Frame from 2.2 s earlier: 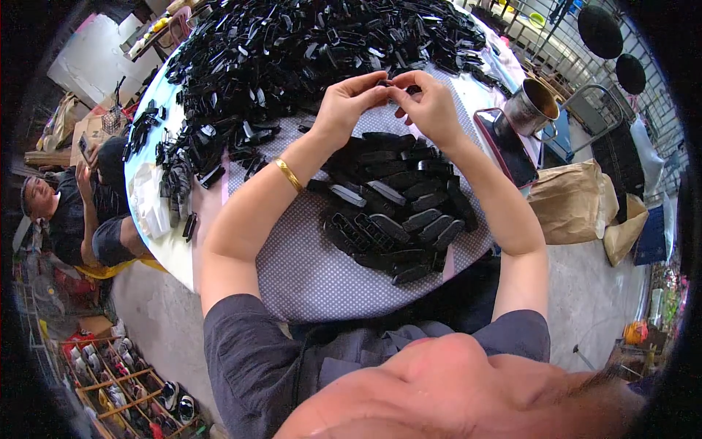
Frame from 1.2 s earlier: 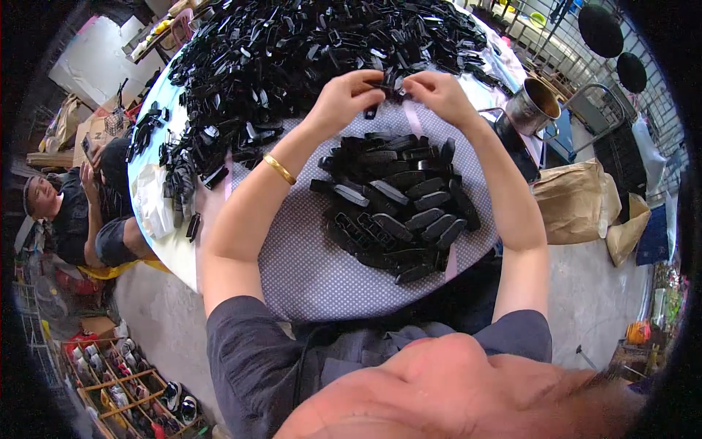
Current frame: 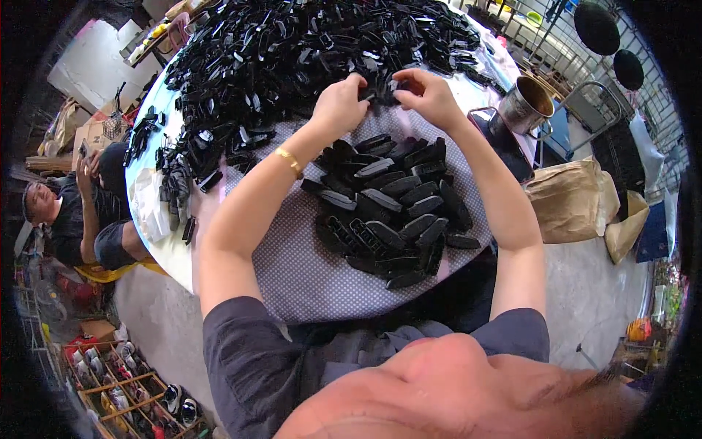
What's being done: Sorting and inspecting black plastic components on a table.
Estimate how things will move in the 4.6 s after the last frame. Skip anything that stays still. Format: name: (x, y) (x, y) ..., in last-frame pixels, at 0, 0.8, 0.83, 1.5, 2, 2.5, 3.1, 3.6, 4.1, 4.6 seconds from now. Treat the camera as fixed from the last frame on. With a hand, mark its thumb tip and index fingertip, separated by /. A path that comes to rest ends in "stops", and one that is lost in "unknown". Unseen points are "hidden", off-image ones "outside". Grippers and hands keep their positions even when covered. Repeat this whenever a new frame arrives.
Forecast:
small pile of assembled black clips: (393, 211) (393, 211) (393, 211) (393, 211) (393, 211) (414, 237) (472, 248) hidden hidden hidden
black plastic clip: (393, 87) (372, 94) (373, 94) (373, 99) (348, 138) hidden hidden hidden hidden hidden
left hand: (361, 102)/(356, 87) (368, 102)/(368, 86) (367, 100)/(367, 85) (364, 92)/(373, 83) (335, 131)/(347, 123) (383, 204)/(381, 175) (446, 317)/(467, 288) (379, 317)/(407, 286) (273, 72)/(260, 49) (270, 17)/(271, 16)
right hand: (394, 98)/(392, 85) (378, 104)/(374, 89) (378, 104)/(374, 89) (368, 116)/(368, 107) (383, 100)/(359, 127) (403, 157)/(380, 161) (505, 167)/(457, 189) (438, 267)/(426, 244) (458, 245)/(440, 231) (358, 42)/(371, 24)

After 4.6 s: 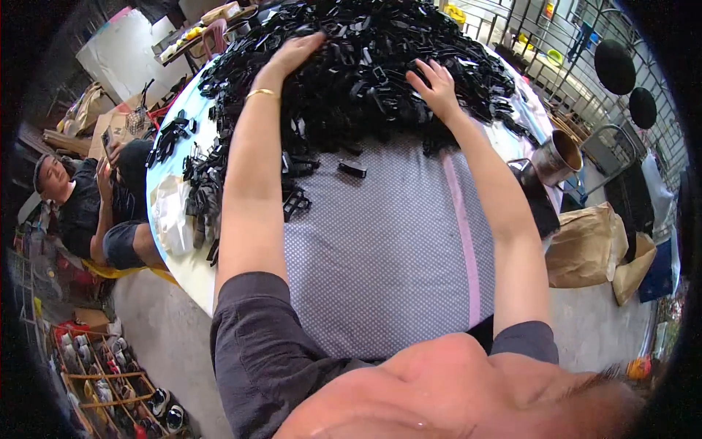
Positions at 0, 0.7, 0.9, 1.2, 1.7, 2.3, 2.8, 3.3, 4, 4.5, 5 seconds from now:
large heap of black plastic parts: (351, 79) (362, 121) (369, 133) (366, 135) (370, 139) (374, 145) stops
black plastic clip: hidden hidden hidden hidden hidden (431, 233) (437, 212) (431, 215) (430, 232) (435, 290) (435, 290)
black plastic clip: hidden hidden hidden hidden hidden hidden hidden hidden hidden (422, 239) (439, 234)
left hand: (326, 42)/(324, 41) (393, 97)/(378, 98) (394, 120)/(390, 106) (377, 117)/(376, 89) (405, 205)/(409, 184) (414, 181)/(417, 162) (421, 220)/(428, 202) (424, 224)/(427, 204) (424, 226)/(436, 218) (408, 215)/(409, 201) (408, 229)/(410, 215)
right hand: (409, 82)/(421, 65) (412, 122)/(418, 113) (424, 139)/(425, 125) (430, 140)/(435, 127) (442, 192)/(454, 186) (438, 249)/(428, 231) (454, 227)/(443, 208) (443, 229)/(439, 208) (432, 249)/(436, 237) (434, 240)/(426, 227) (443, 250)/(443, 237)

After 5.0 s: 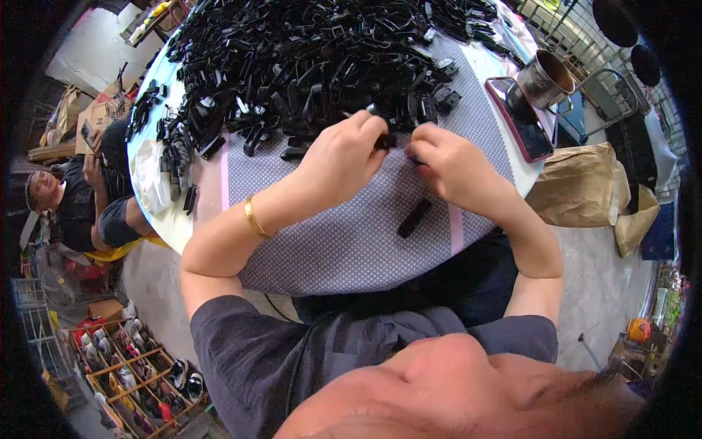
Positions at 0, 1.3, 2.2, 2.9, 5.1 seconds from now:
black plastic clip: (415, 156) (405, 138) (414, 202) stops
left hand: (376, 151)/(376, 136) (394, 139)/(402, 119) (366, 126)/(370, 103) (364, 103)/(359, 88) (403, 174)/(399, 137)
right hand: (419, 173)/(417, 159) (404, 151)/(412, 133) (425, 93)/(419, 75) (423, 130)/(416, 114) (384, 143)/(378, 127)

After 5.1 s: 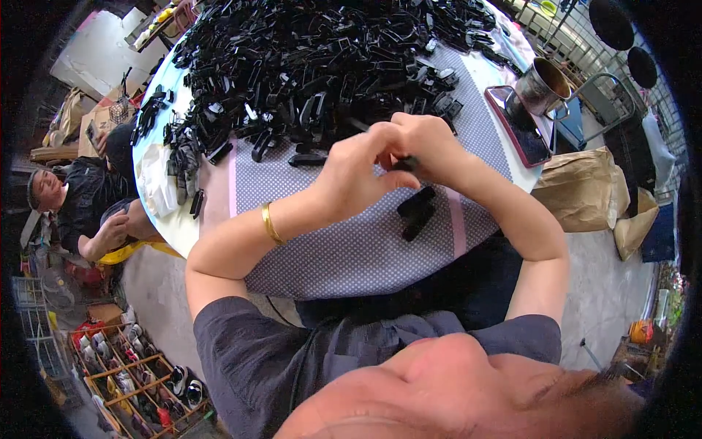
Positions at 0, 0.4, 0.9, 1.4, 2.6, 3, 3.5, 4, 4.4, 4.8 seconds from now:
black plastic clip: (404, 164) (395, 194) stops
black plastic clip: hidden (409, 156) (426, 132) (400, 124) (408, 135) (397, 158) (397, 218) stops
left hand: (408, 180)/(404, 145) (382, 152)/(379, 135) (385, 129)/(388, 112) (394, 136)/(398, 111) (395, 130)/(407, 117) (400, 140)/(406, 129) (433, 124)/(419, 108) (407, 111)/(411, 90) (400, 114)/(407, 93) (403, 105)/(411, 88)
right hand: (389, 151)/(383, 136) (423, 152)/(411, 140) (428, 142)/(418, 128) (425, 135)/(415, 118) (404, 160)/(405, 142) (421, 160)/(421, 147) (424, 83)/(414, 65) (431, 94)/(423, 91) (423, 111)/(420, 104) (420, 116)/(421, 104)

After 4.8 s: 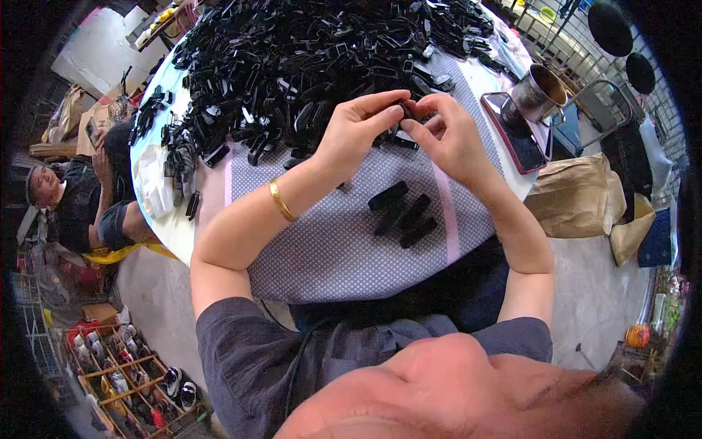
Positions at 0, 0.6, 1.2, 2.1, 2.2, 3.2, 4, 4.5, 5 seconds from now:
black plastic clip: (409, 111) (410, 128) (397, 198) stops
black plastic clip: hidden hidden hidden (448, 79) (418, 95) (408, 121) (425, 188) stops
black plastic clip: hidden hidden hidden hidden hidden hidden hidden (413, 148) (402, 102)
left hand: (397, 111)/(406, 94) (397, 123)/(412, 113) (406, 158)/(410, 140) (399, 114)/(403, 100) (395, 116)/(399, 100) (393, 115)/(405, 102) (402, 157)/(425, 141) (413, 157)/(418, 139) (394, 109)/(398, 97)
right hand: (414, 122)/(416, 110) (409, 145)/(414, 136) (434, 139)/(441, 127) (450, 91)/(446, 80) (433, 96)/(420, 88) (400, 141)/(408, 134) (446, 115)/(440, 111) (418, 74)/(404, 64) (410, 108)/(401, 87)

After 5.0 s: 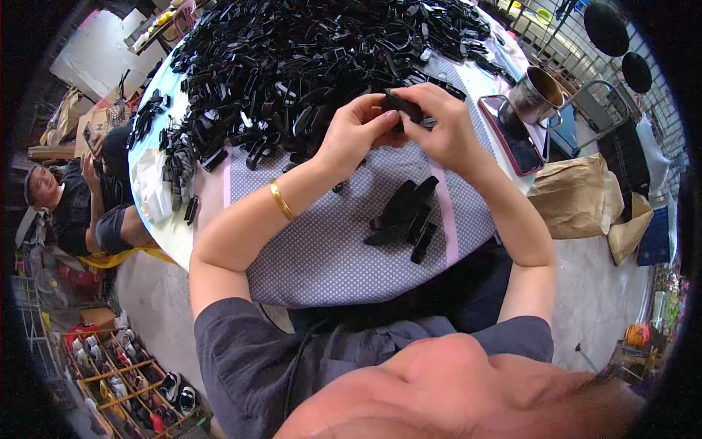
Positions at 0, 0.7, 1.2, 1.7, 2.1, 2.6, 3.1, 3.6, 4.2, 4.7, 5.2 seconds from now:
black plastic clip: (400, 106) (398, 108) (404, 115) (404, 188) (412, 200) stops
black plastic clip: hidden hidden hidden (439, 149) (386, 144) (367, 137) (370, 141) (378, 136) (371, 124) (368, 127) (356, 163)
left hand: (393, 113)/(397, 101) (388, 113)/(388, 91) (391, 112)/(402, 96) (402, 184)/(408, 167) (377, 135)/(379, 126) (364, 132)/(369, 120) (364, 140)/(369, 122) (372, 148)/(382, 136) (362, 135)/(364, 116) (357, 122)/(365, 109) (376, 171)/(388, 150)
right hand: (409, 112)/(400, 91) (407, 125)/(403, 100) (393, 134)/(394, 119) (434, 160)/(445, 143) (386, 155)/(385, 135) (407, 111)/(406, 104) (405, 133)/(399, 113) (419, 107)/(408, 96) (385, 123)/(377, 119) (369, 139)/(379, 121) (369, 156)/(352, 133)

